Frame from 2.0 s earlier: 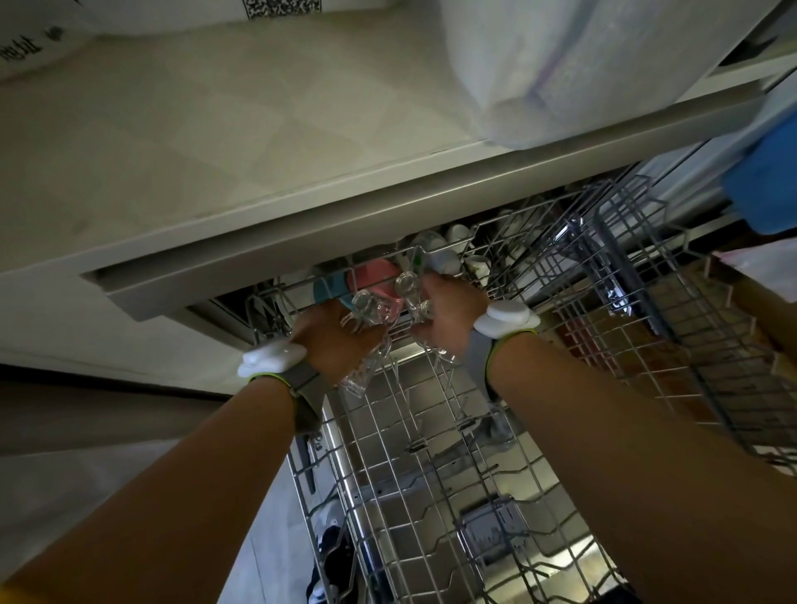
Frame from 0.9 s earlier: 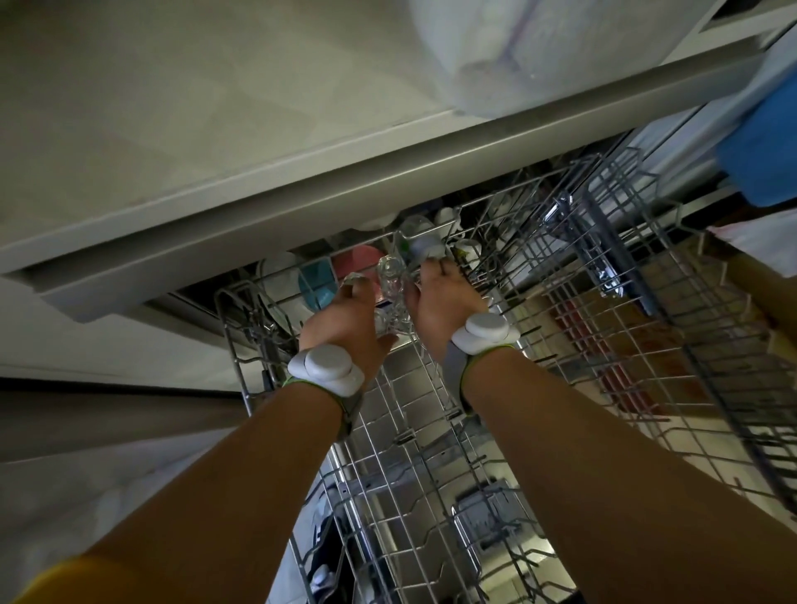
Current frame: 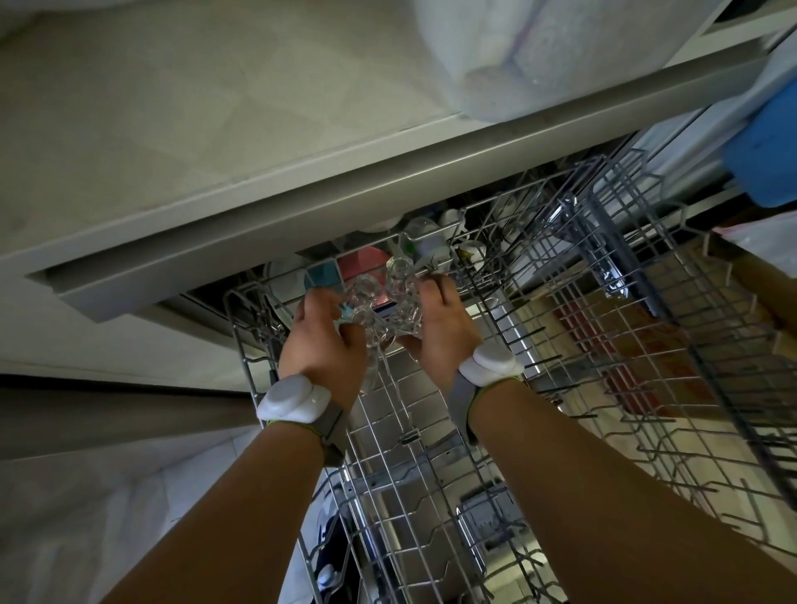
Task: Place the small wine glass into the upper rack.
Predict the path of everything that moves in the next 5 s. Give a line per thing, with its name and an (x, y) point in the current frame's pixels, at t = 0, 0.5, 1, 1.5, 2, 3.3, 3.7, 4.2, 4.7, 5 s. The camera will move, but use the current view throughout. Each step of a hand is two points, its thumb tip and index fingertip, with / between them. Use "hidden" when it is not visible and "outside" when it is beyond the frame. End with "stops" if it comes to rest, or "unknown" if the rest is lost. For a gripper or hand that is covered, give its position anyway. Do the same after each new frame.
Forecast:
small clear glass tumbler: (403, 314) (431, 327) (432, 333) (427, 327) hidden hidden hidden hidden hidden hidden
left hand: (349, 318)/(339, 298) (406, 298)/(388, 307) (417, 363)/(409, 352) (414, 382)/(417, 363) outside unknown
right hand: (404, 340)/(413, 287) (420, 348)/(447, 299) (431, 353)/(445, 302) (474, 404)/(484, 351) outside unknown

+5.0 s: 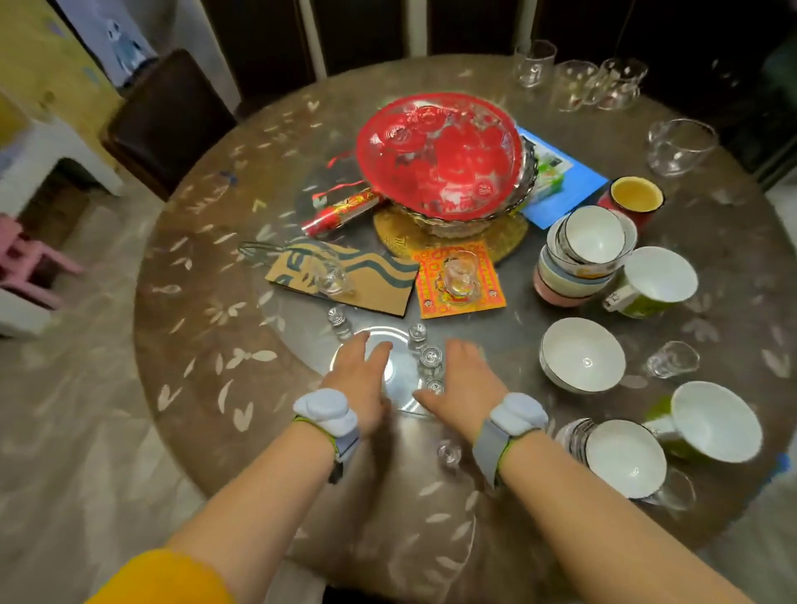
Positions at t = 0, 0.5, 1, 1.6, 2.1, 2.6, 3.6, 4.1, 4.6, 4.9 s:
small clear stemmed glass: (431, 361) (428, 361) (425, 360) (617, 496) outside outside outside outside outside outside
small clear wine glass: (432, 390) (412, 366) (393, 343) (561, 455) hidden hidden hidden hidden hidden (755, 333)
small clear shot glass: (673, 360) (673, 360) (673, 360) (673, 360) (673, 360) (673, 360) hidden hidden hidden (781, 340)
left hand: (387, 398)/(382, 341) (352, 342)/(351, 326) (387, 340)/(391, 330) (566, 466)/(571, 463) (714, 565)/(722, 540) (714, 516)/(691, 497) (707, 348)/(706, 350) unknown
right hand: (417, 389)/(444, 347) (397, 400)/(427, 357) (412, 367)/(429, 354) (599, 487)/(638, 482) outside outside outside outside outside outside

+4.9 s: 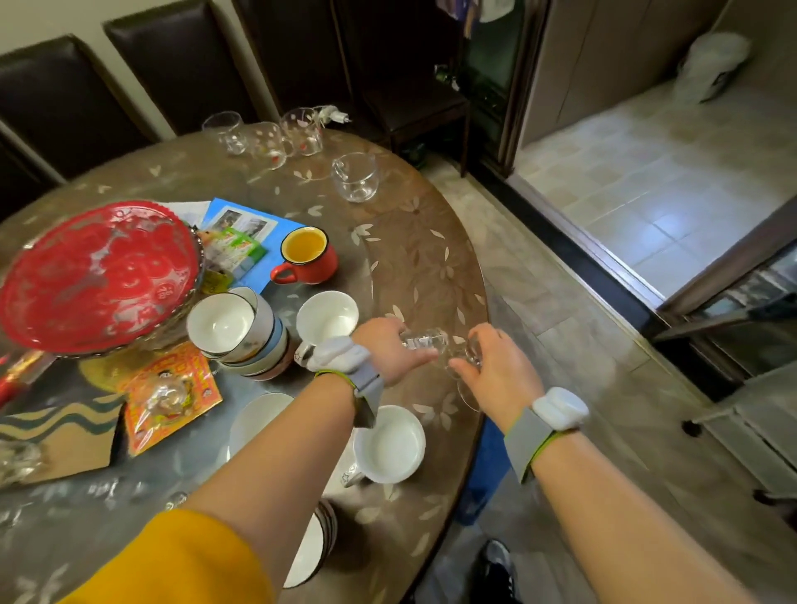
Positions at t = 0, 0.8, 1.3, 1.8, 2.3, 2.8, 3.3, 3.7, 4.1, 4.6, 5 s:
small clear stemmed glass: (468, 354) outside hidden hidden hidden hidden hidden hidden hidden hidden hidden
small clear wine glass: (413, 341) outside hidden hidden hidden hidden hidden hidden hidden hidden hidden
small clear shot glass: (430, 341) outside hidden hidden hidden hidden hidden hidden hidden hidden hidden
left hand: (437, 346)/(407, 342) outside unknown
right hand: (450, 356)/(468, 343) outside unknown

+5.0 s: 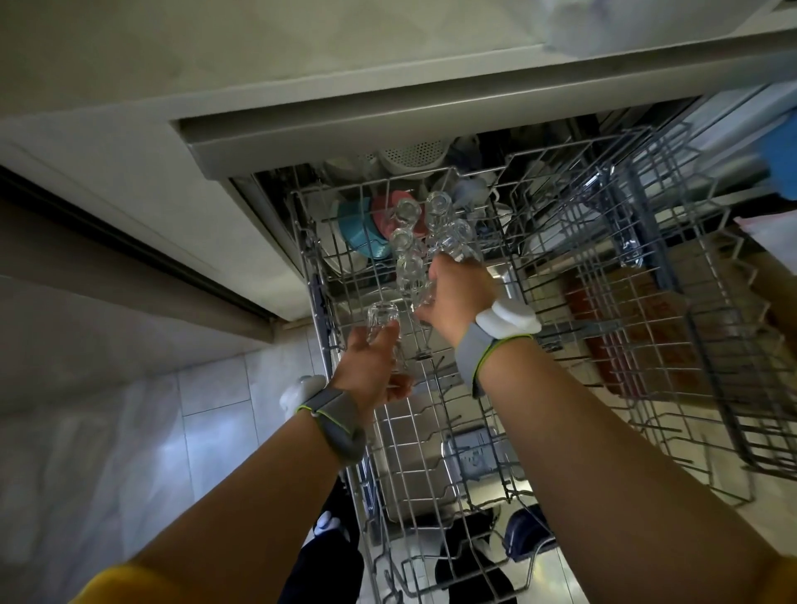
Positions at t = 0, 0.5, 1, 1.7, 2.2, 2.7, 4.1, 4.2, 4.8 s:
small clear stemmed glass: (426, 289) (465, 299) (524, 314) stops
small clear wine glass: (392, 349) (417, 346) (426, 318) (439, 334) (448, 330) stops
small clear shot glass: (382, 319) (413, 313) (526, 302) (496, 310) (505, 310) (503, 312) (484, 305) (485, 303) (486, 312)
left hand: (394, 318)/(388, 326) (419, 315)/(409, 312) (427, 316)/(405, 293) (442, 347)/(433, 308) (449, 340)/(429, 312) (447, 340)/(431, 309) (464, 333)/(421, 283) (454, 330)/(417, 284) (443, 332)/(416, 289)
right hand: (415, 309)/(435, 270) (419, 278)/(435, 287) (501, 300)/(520, 286) (476, 314)/(494, 293) (485, 316)/(494, 292) (486, 322)/(491, 289) (472, 312)/(486, 305) (471, 308)/(489, 305) (453, 306)/(493, 305)

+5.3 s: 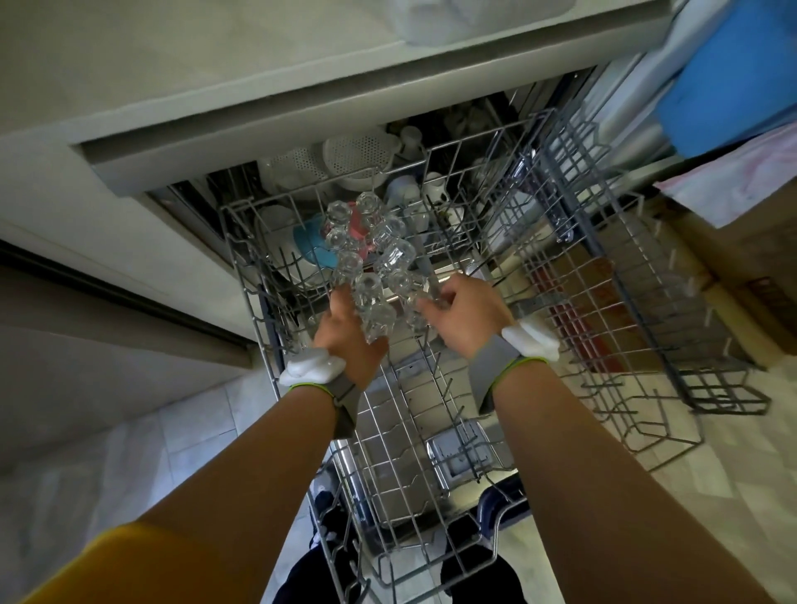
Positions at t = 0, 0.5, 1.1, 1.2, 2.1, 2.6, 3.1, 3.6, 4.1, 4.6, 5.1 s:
small clear wine glass: (379, 319) (391, 363) hidden hidden hidden hidden hidden hidden hidden hidden hidden
small clear shot glass: (420, 303) (444, 353) hidden hidden hidden hidden hidden hidden hidden hidden hidden
left hand: (383, 332)/(351, 289) (640, 516)/(627, 466) unknown
right hand: (411, 293)/(438, 299) (675, 498)/(680, 484) unknown

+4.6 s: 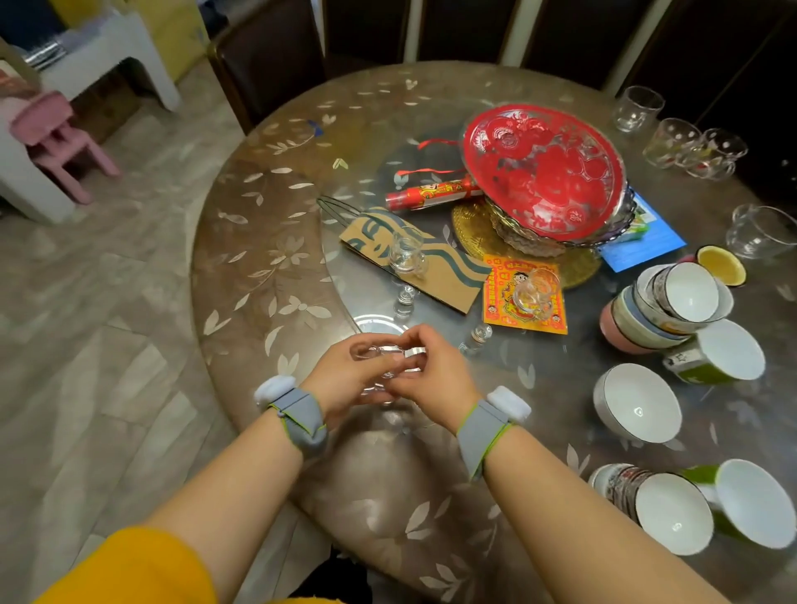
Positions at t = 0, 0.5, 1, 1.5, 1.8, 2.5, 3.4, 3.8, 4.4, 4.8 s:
tiny clear stemmed glass: (367, 359) (338, 397) (364, 395) (390, 368) (381, 354) (345, 347) (352, 332) (451, 315) outside hidden
tiny clear stemmed glass: (433, 415) (393, 381) (392, 367) (408, 344) (399, 327) (358, 324) (366, 309) hidden hidden hidden
tiny clear stemmed glass: (401, 364) (347, 397) (386, 391) (409, 348) (402, 331) (363, 326) (364, 307) hidden hidden hidden
tiny clear stemmed glass: (478, 336) (478, 336) (478, 336) (447, 334) (416, 328) (365, 317) (371, 302) hidden hidden hidden
tiny clear stemmed glass: (406, 299) (406, 299) (406, 299) (406, 299) (406, 299) (401, 300) (358, 288) hidden hidden hidden
clear glass cup with handle: (406, 255) (406, 255) (406, 255) (406, 255) (406, 255) (406, 255) (412, 246) (540, 254) outside hidden
left hand: (405, 358)/(405, 341) (360, 381)/(361, 372) (396, 386)/(408, 371) (415, 332)/(427, 329) (407, 312)/(430, 313) (362, 301)/(374, 300) (369, 284)/(378, 282) (477, 276)/(486, 276) outside unknown
right hand: (390, 380)/(399, 349) (385, 384)/(389, 369) (411, 361)/(402, 341) (447, 333)/(459, 330) (414, 332)/(425, 332) (394, 306)/(400, 288) (413, 258)/(411, 265) (536, 274)/(529, 283) outside unknown

